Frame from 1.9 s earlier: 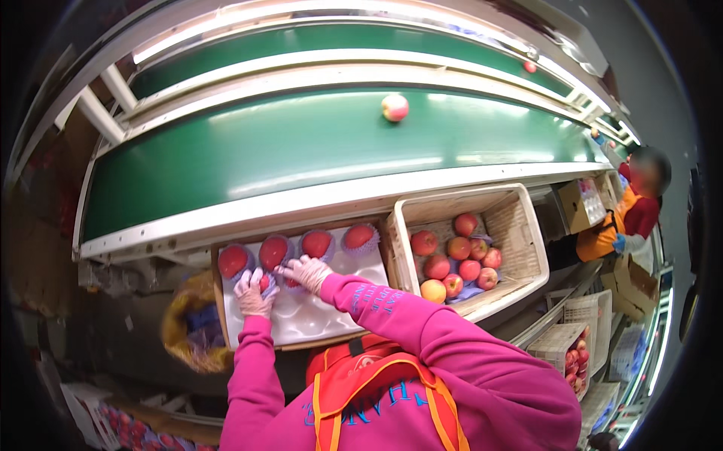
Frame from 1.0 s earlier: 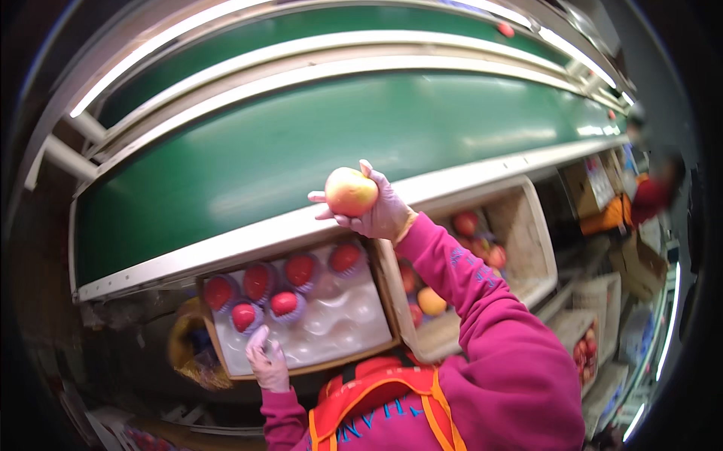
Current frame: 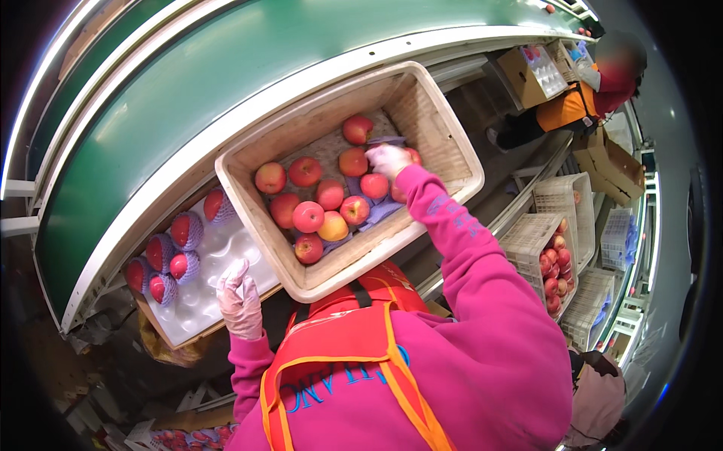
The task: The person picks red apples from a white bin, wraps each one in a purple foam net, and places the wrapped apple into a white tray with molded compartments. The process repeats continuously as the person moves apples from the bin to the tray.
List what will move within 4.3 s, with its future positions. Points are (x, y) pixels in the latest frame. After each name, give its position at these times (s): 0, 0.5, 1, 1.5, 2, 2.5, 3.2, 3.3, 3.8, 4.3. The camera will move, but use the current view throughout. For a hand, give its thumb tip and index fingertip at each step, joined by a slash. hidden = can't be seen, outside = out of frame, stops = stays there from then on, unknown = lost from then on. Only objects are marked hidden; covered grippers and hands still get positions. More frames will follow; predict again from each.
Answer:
red apple: (381, 155) (381, 155) (381, 155) (381, 155) (381, 155) (381, 155) (381, 155) (381, 155) (372, 174) (354, 194)
purple foam net: (382, 210) (382, 210) (356, 188) (320, 286) (297, 312) (316, 296) (330, 275) (344, 272) (319, 251) (322, 280)
left hand: (248, 280)/(246, 265) (255, 301)/(252, 287) (266, 288)/(265, 275) (307, 263)/(297, 232) (275, 264)/(280, 245) (278, 268)/(271, 258) (298, 256)/(316, 251) (310, 260)/(323, 254) (304, 256)/(312, 249) (306, 273)/(310, 255)
right hand: (369, 159)/(373, 155) (370, 185)/(372, 183) (351, 191)/(355, 182) (297, 276)/(288, 230) (291, 277)/(288, 257) (278, 238)/(282, 242) (320, 257)/(324, 249) (343, 207)/(346, 199) (366, 168)/(372, 160) (353, 202)/(325, 155)

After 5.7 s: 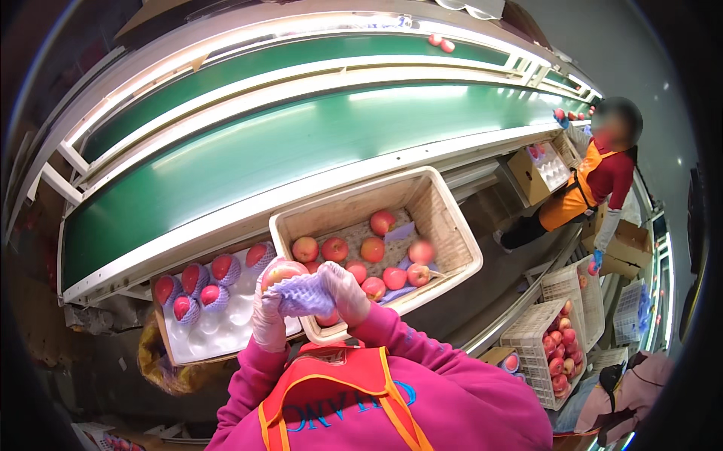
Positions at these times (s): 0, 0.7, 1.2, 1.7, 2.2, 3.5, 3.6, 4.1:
red apple: (285, 280) (306, 302) (319, 310) (308, 314) (272, 313) (257, 287) (254, 285) (245, 284)
purple foam net: (305, 295) (322, 315) (328, 307) (307, 302) (271, 307) (258, 290) (255, 288) (249, 287)
left hand: (280, 289)/(284, 262) (299, 326)/(314, 277) (341, 336)/(318, 275) (309, 322)/(301, 289) (265, 314)/(267, 295) (261, 298)/(248, 295) (258, 301)/(242, 291) (240, 298)/(233, 287)
right hand: (320, 277)/(317, 283) (309, 252)/(316, 267) (320, 305)/(309, 250) (313, 335)/(308, 271) (284, 337)/(270, 269) (266, 295)/(244, 257) (272, 292)/(254, 259) (274, 285)/(259, 264)

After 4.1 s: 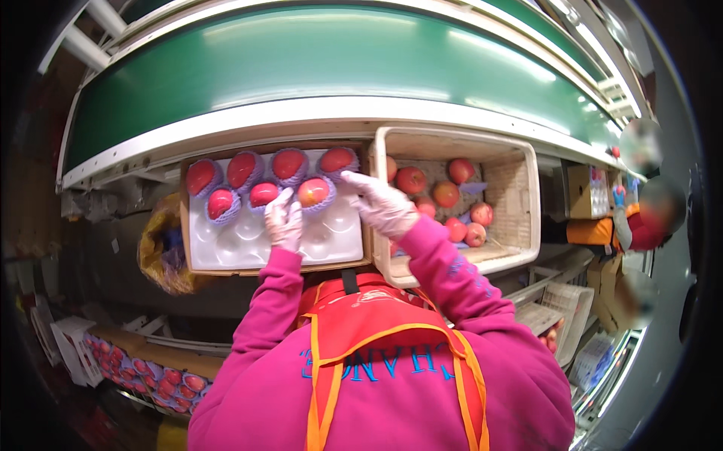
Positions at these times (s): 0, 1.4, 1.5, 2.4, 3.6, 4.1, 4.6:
purple foam net: (473, 188) (462, 195) (460, 197) (444, 230) (385, 262) (423, 255) (410, 259)
left hand: (297, 205)/(291, 190) (384, 242)/(390, 228) (374, 246)/(378, 233) (439, 237)/(437, 201) (379, 242)/(374, 240) (405, 241)/(415, 236) (401, 251)/(405, 249)
right hand: (354, 203)/(346, 175) (455, 199)/(456, 188) (455, 210)/(451, 202) (437, 239)/(441, 231) (399, 244)/(402, 237) (427, 245)/(432, 238) (453, 216)/(451, 211)

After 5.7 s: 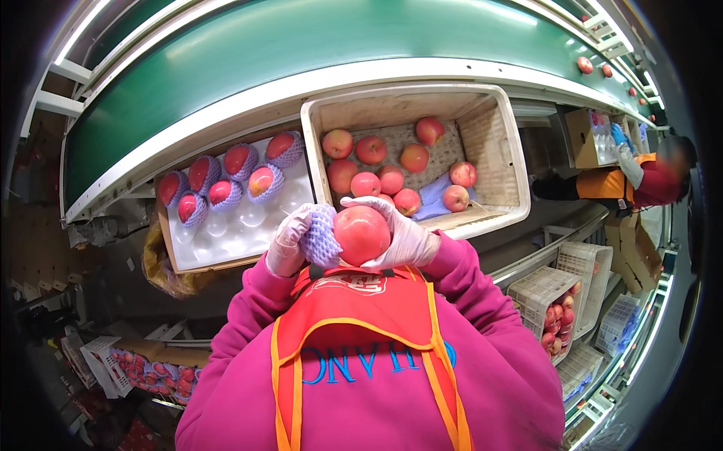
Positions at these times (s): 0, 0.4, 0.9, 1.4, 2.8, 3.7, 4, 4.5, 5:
purple foam net: (321, 236) (291, 243) (329, 263) (313, 249) (321, 240) (266, 245) (250, 259) (175, 249) (177, 243)
red apple: (361, 235) (329, 241) (304, 213) (291, 214) (313, 233) (263, 248) (242, 257) (172, 244) (175, 238)
left hand: (301, 215)/(326, 212) (269, 221)/(299, 212) (310, 258)/(321, 239) (284, 242)/(291, 211) (290, 234)/(323, 203) (255, 250)/(271, 214) (250, 253)/(243, 234) (171, 249)/(173, 239) (189, 236)/(183, 234)
right hand: (364, 264)/(353, 199) (335, 266)/(317, 196) (322, 199)/(300, 208) (310, 224)/(307, 189) (318, 181)/(303, 176) (291, 216)/(282, 180) (255, 281)/(222, 230) (182, 256)/(169, 219) (189, 235)/(181, 212)

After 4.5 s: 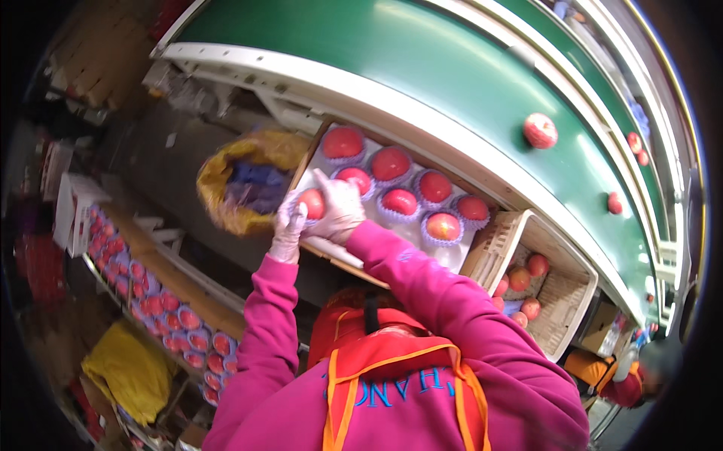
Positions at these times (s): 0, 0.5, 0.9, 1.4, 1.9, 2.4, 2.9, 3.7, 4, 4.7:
red striped apple: (540, 131) (540, 131) (540, 131) (379, 40) (496, 165) (504, 288) (482, 310) stops
red apple: (615, 203) (615, 203) (615, 203) (544, 130) (521, 198) (503, 307) (501, 305) (520, 294) stops
purple foam net: (511, 312) (511, 312) (511, 312) hidden hidden hidden hidden (522, 307) (500, 327) (487, 321)
left hand: (301, 207)/(296, 191) (305, 195)/(293, 185) (307, 196)/(294, 179) (394, 53)/(383, 18) (495, 127)/(512, 159) (512, 301)/(511, 274) (491, 310)/(499, 290) (487, 321)/(494, 309) (505, 320)/(513, 304) (512, 306)/(518, 295)
right hand: (307, 224)/(321, 174) (309, 198)/(317, 168) (335, 210)/(333, 169) (553, 131)/(590, 132) (580, 201)/(551, 180) (517, 307)/(522, 308) (514, 302)/(516, 304) (524, 311)/(521, 306) (502, 320)/(517, 288) (495, 308)/(495, 304)

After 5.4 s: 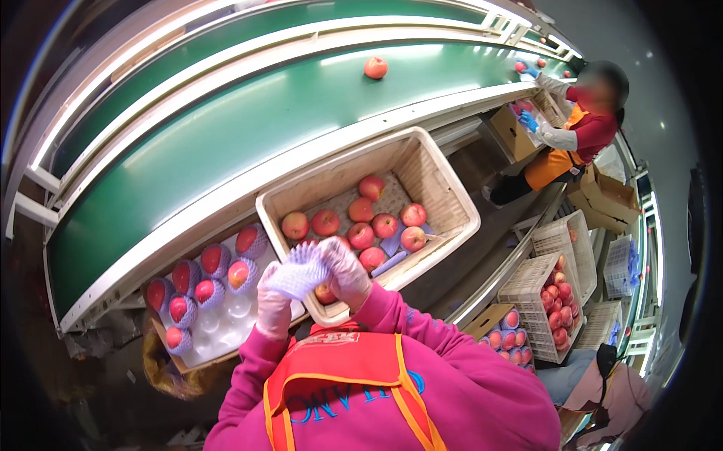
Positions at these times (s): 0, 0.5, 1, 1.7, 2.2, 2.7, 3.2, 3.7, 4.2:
purple foam net: (298, 274) (308, 263) (272, 285) (262, 267) (315, 248) (312, 281) (289, 334) (270, 341) (291, 330)
orange-red apple: (375, 68) (375, 68) (375, 68) (480, 178) (568, 291) hidden hidden hidden hidden
red apple: (373, 259) (373, 259) (373, 259) (373, 259) (373, 259) (373, 259) (373, 259) (374, 262) (358, 239)
left hand: (298, 279)/(298, 266) (292, 261)/(286, 245) (248, 277)/(270, 277) (253, 249)/(260, 267) (308, 234)/(311, 234) (292, 270)/(303, 269) (270, 319)/(283, 318) (248, 335)/(262, 330) (276, 324)/(283, 313)
right hand: (326, 248)/(322, 251) (314, 252)/(322, 248) (298, 146)/(306, 128) (462, 201)/(443, 189) (569, 303)/(563, 294) (466, 228)/(460, 222) (372, 258)/(374, 259) (380, 262)/(380, 251) (361, 255)/(347, 233)

